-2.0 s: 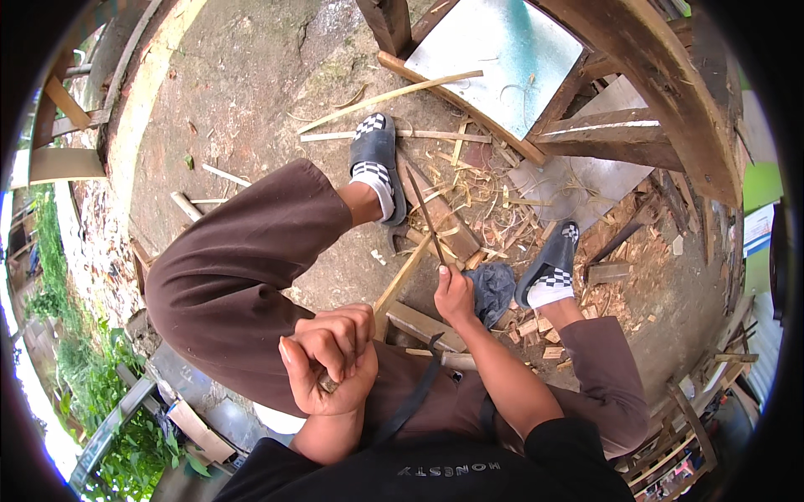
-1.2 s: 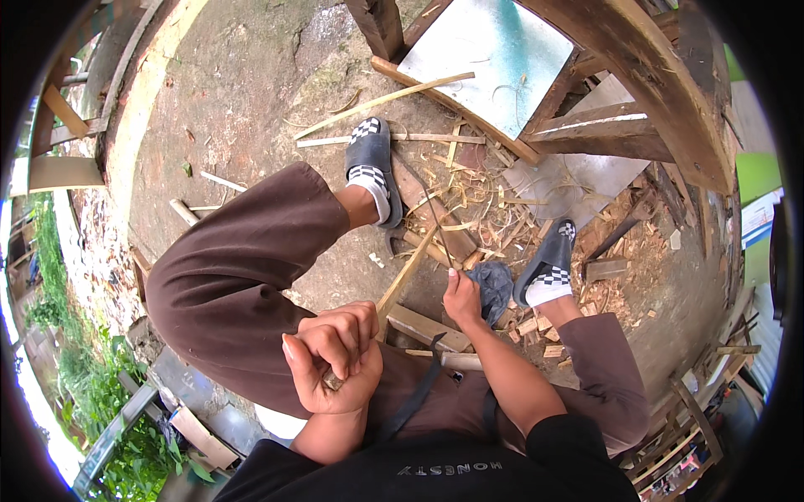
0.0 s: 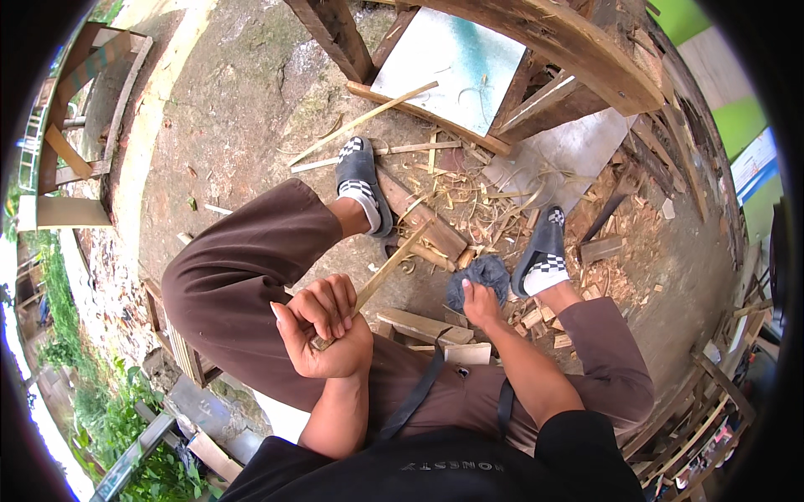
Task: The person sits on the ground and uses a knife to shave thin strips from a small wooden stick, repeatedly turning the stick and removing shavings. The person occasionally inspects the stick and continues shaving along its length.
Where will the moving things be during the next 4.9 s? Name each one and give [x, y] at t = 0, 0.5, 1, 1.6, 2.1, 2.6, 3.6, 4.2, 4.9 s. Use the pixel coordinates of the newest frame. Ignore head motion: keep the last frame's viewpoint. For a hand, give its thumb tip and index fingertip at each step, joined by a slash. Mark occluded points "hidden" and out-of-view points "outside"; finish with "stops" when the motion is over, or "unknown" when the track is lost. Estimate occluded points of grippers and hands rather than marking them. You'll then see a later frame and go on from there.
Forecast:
flat bamboo stick: [374, 282] [356, 313] [372, 111] [426, 127] [410, 113] [450, 87] [508, 249] [403, 253] [392, 285]
machete with wooden handle: [457, 271] [468, 239] [730, 226] [681, 173] [697, 179] [697, 197] [680, 162] [700, 199] [624, 186]
left hand: [269, 303]/[326, 340] [218, 314]/[280, 356] [108, 133]/[130, 164] [117, 130]/[135, 165] [149, 141]/[162, 134] [128, 139]/[174, 77] [539, 240]/[532, 222] [388, 249]/[378, 244] [365, 301]/[348, 247]
right hand: [465, 280]/[469, 292] [485, 271]/[499, 286] [702, 228]/[679, 239] [653, 169]/[638, 175] [665, 185]/[647, 174] [677, 191]/[661, 186] [646, 204]/[623, 213] [669, 226]/[646, 232] [584, 265]/[578, 274]

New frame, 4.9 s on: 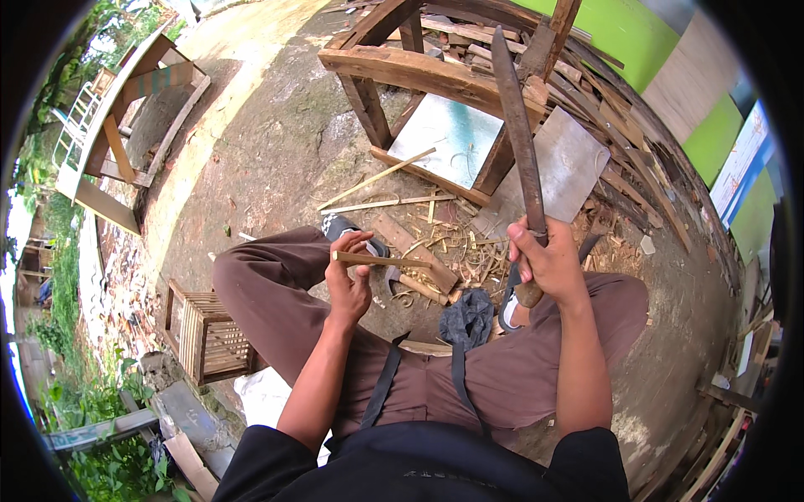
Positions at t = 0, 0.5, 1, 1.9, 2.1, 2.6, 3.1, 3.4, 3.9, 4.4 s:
flat bamboo stick: [387, 261] [385, 257] [369, 254] [375, 251] [375, 248] [380, 244] [386, 241] [386, 241] [388, 243] [381, 251]
machete with wooden handle: [528, 169] [421, 173] [423, 205] [380, 259] [395, 258] [407, 259] [409, 261] [418, 266] stops
left hand: [367, 264]/[360, 236] [336, 235]/[362, 239] [321, 230]/[350, 256] [314, 250]/[347, 280] [311, 245]/[342, 277] [313, 237]/[343, 270] [329, 231]/[361, 266] [329, 228]/[362, 262] [332, 236]/[366, 268] [324, 248]/[356, 276]
right hand: [511, 224]/[515, 240] [418, 207]/[432, 228] [437, 228]/[433, 242] [400, 301]/[401, 283] [405, 297]/[407, 282] [415, 295]/[417, 279] [420, 301]/[423, 285] [424, 300]/[428, 287] [423, 300]/[424, 288] [432, 293]/[430, 281]

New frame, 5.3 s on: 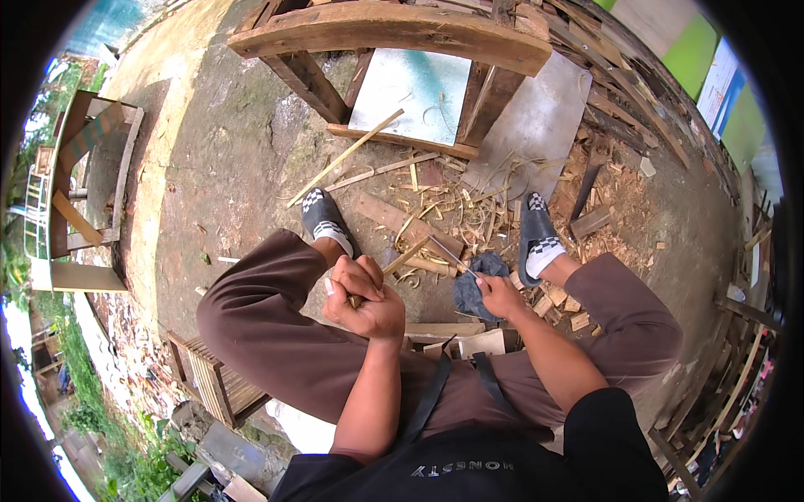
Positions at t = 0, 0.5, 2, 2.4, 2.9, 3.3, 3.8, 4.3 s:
machete with wooden handle: [452, 257] [451, 245] [404, 250] [399, 246] [406, 248] [406, 246] [387, 256] [379, 255]
left hand: [325, 282]/[367, 301] [315, 276]/[349, 292] [334, 259]/[378, 302] [328, 258]/[373, 302] [320, 252]/[363, 294] [321, 254]/[367, 294] [328, 257]/[373, 298] [326, 257]/[372, 299]
right hand: [479, 280]/[475, 271] [468, 264]/[469, 277] [433, 294]/[424, 278] [429, 292]/[423, 270] [430, 286]/[425, 266] [429, 287]/[429, 269] [428, 293]/[420, 270] [422, 293]/[415, 268]

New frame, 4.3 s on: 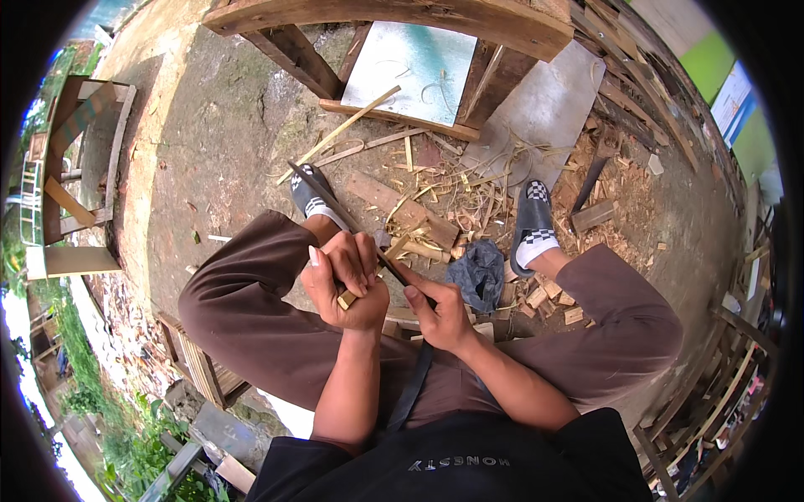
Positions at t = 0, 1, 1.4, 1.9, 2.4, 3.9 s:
machete with wooden handle: [368, 242] [391, 235] [388, 229] [395, 234] [414, 238] [451, 242]
left hand: [306, 253]/[355, 297] [291, 248]/[340, 290] [295, 247]/[344, 287] [296, 252]/[348, 290] [302, 247]/[353, 281] [292, 224]/[338, 256]
right hand: [412, 285]/[406, 258] [421, 263]/[419, 244] [422, 263]/[418, 244] [426, 262]/[422, 243] [447, 270]/[441, 253] [472, 268]/[469, 264]

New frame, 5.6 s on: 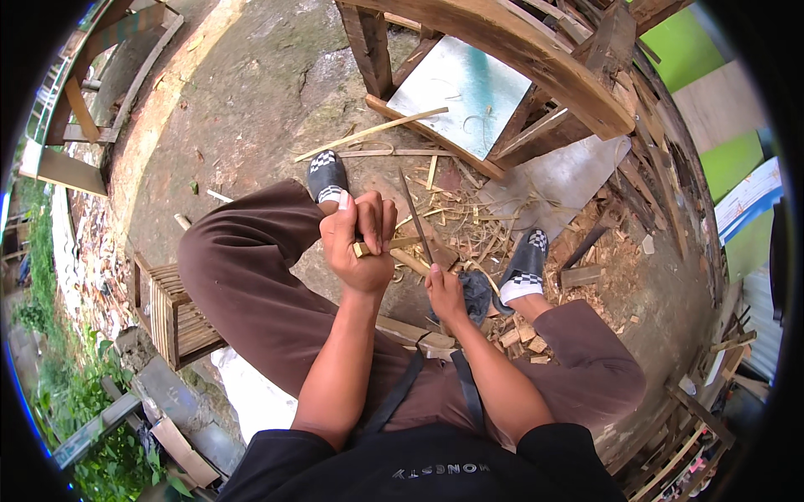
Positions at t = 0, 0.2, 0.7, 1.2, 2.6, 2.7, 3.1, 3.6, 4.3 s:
flat bamboo stick: [402, 242] [408, 237] [399, 254] [413, 266] [410, 264] [413, 265] [403, 264] stops
machete with wooden handle: [420, 230] [423, 226] [393, 228] [411, 233] [385, 233] [388, 236] [394, 230] [385, 234] [389, 227]
left hand: [336, 195]/[363, 252] [344, 192]/[371, 246] [336, 212]/[367, 259] [350, 231]/[381, 277] [350, 232]/[371, 271] stops
right hand: [435, 264]/[431, 287] [437, 260]/[432, 283] [416, 281]/[415, 297] [426, 277]/[428, 294] [410, 290]/[408, 305] [411, 291]/[408, 305] [409, 290]/[410, 301] [410, 285]/[412, 298] [411, 280]/[410, 299]

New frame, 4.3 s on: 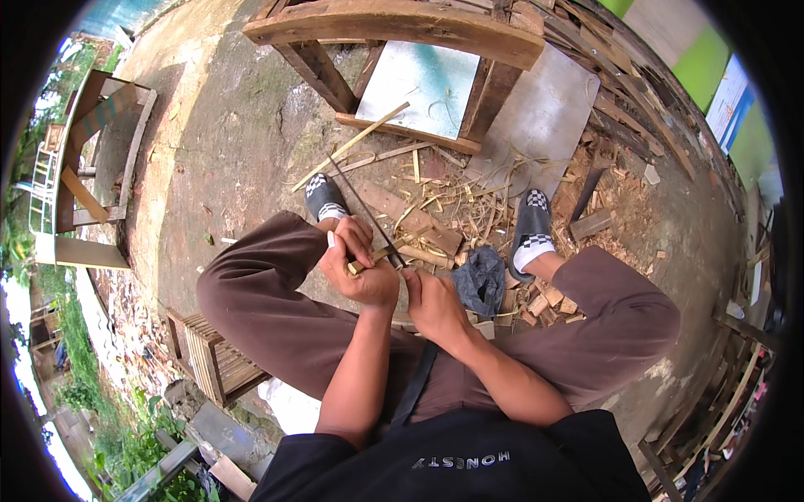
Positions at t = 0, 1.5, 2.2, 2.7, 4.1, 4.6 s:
flat bamboo stick: [382, 254] [379, 243] [376, 247] [369, 240] [380, 240] [375, 237]
machete with wooden handle: [378, 227] [393, 223] [385, 226] [395, 225] [402, 222] [414, 232]
left hand: [330, 237]/[360, 265] [313, 230]/[345, 256] [308, 233]/[341, 258] [296, 229]/[332, 254] [307, 233]/[344, 259] [297, 232]/[334, 258]
right hand: [409, 270]/[417, 290] [415, 258]/[420, 274] [408, 262]/[416, 278] [414, 258]/[423, 276] [418, 252]/[425, 268] [423, 250]/[428, 267]

